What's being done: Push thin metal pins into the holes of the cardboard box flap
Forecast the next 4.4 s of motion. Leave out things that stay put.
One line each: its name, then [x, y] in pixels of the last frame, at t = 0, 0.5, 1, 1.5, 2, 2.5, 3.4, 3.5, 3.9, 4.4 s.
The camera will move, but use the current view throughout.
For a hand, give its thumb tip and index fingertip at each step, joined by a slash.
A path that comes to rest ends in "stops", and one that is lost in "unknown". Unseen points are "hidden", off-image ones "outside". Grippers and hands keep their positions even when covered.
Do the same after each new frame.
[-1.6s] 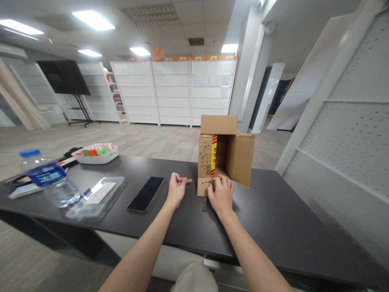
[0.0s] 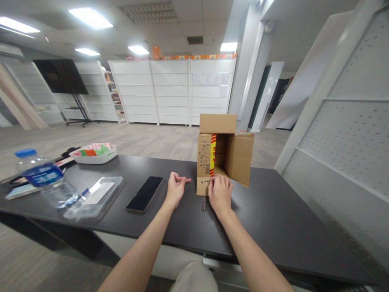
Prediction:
thin dark metal pin: [210, 180] [211, 180] [212, 179] [214, 180] [209, 196] [206, 204] [205, 203] [205, 203] [204, 203] hidden
right hand: [212, 181]/[211, 181] [212, 181]/[210, 181] [214, 181]/[211, 179] [218, 180]/[216, 178] [215, 200]/[211, 199] [211, 207]/[207, 210] [209, 211]/[205, 213] [209, 210]/[205, 213] [210, 211]/[205, 211] [206, 212]/[198, 208]

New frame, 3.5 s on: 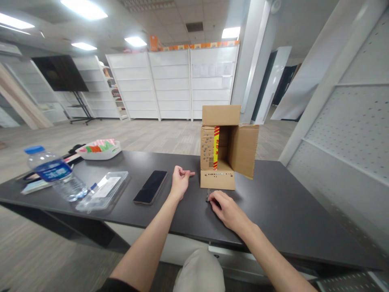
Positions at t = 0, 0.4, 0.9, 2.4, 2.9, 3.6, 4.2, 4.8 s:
right hand: [213, 202]/[209, 204] [214, 203]/[209, 202] [210, 203]/[202, 199] [218, 176]/[215, 173] stops

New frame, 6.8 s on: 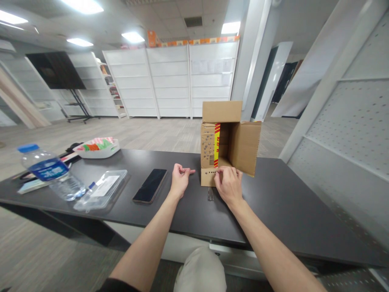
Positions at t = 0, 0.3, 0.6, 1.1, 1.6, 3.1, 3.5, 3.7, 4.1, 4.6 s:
thin dark metal pin: [216, 171] [216, 172] [216, 172] [219, 178] [214, 195] stops
right hand: [218, 172]/[218, 172] [216, 173]/[215, 173] [217, 174]/[214, 174] [224, 179]/[221, 178] [221, 199]/[216, 201] [215, 200]/[211, 203] [219, 187]/[217, 189] [221, 175]/[221, 176] [220, 172]/[219, 172] [219, 173]/[219, 172]

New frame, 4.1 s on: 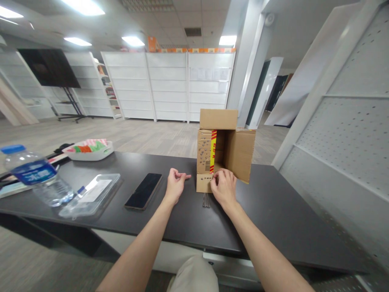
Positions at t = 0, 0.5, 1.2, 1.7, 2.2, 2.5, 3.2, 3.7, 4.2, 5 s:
thin dark metal pin: [214, 178] [213, 177] [213, 177] [213, 176] [217, 189] [214, 201] [211, 201] stops
left hand: [187, 173]/[177, 175] [187, 173]/[178, 175] [187, 173]/[177, 175] [187, 172]/[177, 175] [187, 173]/[178, 175] [186, 173]/[178, 176] [187, 173]/[178, 176] [187, 173]/[179, 176] [187, 175]/[182, 176] [187, 177]/[188, 179]
right hand: [215, 178]/[214, 178] [214, 179]/[214, 178] [215, 178]/[214, 177] [216, 175]/[215, 174] [221, 191]/[223, 193] [219, 198]/[220, 201] [215, 205]/[214, 207] [215, 209]/[212, 209] stops

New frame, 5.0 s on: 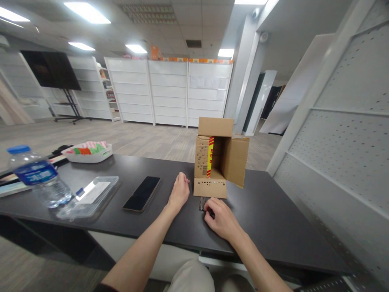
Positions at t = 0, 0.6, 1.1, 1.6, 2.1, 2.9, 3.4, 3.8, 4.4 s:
right hand: [211, 213]/[206, 214] [213, 203]/[210, 204] [215, 185]/[212, 183] stops

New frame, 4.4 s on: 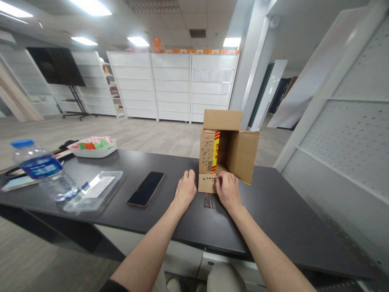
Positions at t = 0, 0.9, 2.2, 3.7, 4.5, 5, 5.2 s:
thin dark metal pin: [218, 177] [222, 179] [214, 202] stops
right hand: [218, 179]/[217, 179] [223, 180]/[221, 177] [219, 206]/[217, 209] [217, 209]/[211, 206] [217, 207]/[211, 205] [219, 203]/[214, 199] [222, 195]/[218, 193]

